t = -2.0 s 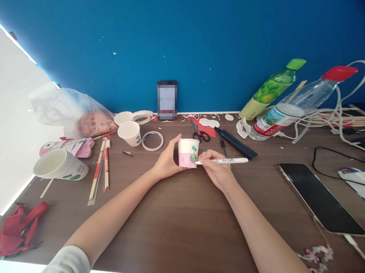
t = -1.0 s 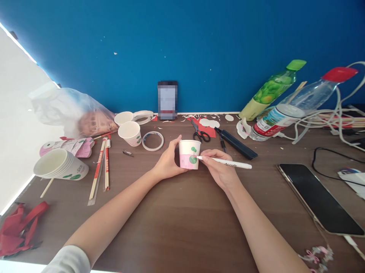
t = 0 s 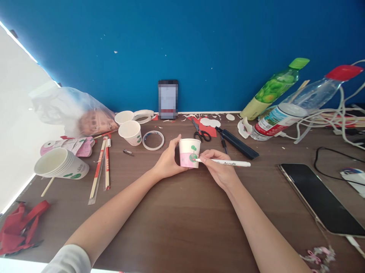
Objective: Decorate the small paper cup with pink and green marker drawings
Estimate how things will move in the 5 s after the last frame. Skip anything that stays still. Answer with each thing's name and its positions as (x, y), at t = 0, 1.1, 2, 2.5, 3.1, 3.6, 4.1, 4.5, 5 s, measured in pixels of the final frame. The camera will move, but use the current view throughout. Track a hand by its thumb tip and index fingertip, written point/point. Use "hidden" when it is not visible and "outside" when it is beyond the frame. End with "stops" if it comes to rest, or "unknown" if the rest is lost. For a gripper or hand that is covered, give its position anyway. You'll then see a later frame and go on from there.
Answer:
right hand: (200, 157)/(205, 161) (203, 152)/(204, 153) (207, 150)/(212, 162) (207, 150)/(213, 161) (203, 151)/(211, 163) (200, 154)/(211, 166) (217, 145)/(204, 158) (202, 157)/(204, 155) (201, 157)/(203, 156)

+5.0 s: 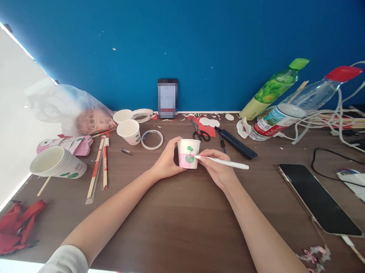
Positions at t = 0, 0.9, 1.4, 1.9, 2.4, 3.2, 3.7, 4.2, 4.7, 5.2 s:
right hand: (199, 157)/(201, 156) (197, 160)/(200, 160) (199, 160)/(203, 161) (198, 163)/(203, 164) (206, 152)/(209, 155) (202, 152)/(205, 157) (201, 152)/(204, 157) (201, 151)/(204, 158) (198, 153)/(204, 160) (194, 158)/(201, 166)

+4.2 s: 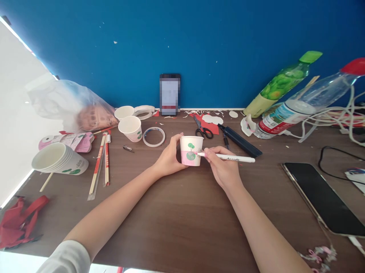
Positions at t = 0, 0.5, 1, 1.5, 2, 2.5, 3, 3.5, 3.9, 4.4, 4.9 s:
right hand: (204, 149)/(208, 156) (202, 151)/(207, 157) (197, 156)/(205, 164) (211, 147)/(209, 152) (205, 152)/(208, 153) (206, 151)/(210, 155) (205, 151)/(210, 156) (205, 152)/(210, 158) (205, 153)/(210, 158) stops

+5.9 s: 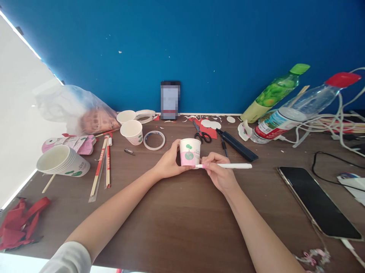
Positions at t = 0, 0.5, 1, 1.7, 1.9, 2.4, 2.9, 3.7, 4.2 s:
right hand: (202, 162)/(209, 167) (207, 160)/(209, 164) (204, 157)/(207, 159) (202, 155)/(206, 162) (202, 155)/(206, 162) (201, 157)/(207, 164) (200, 159)/(206, 166) (202, 161)/(210, 169) (203, 154)/(209, 162)

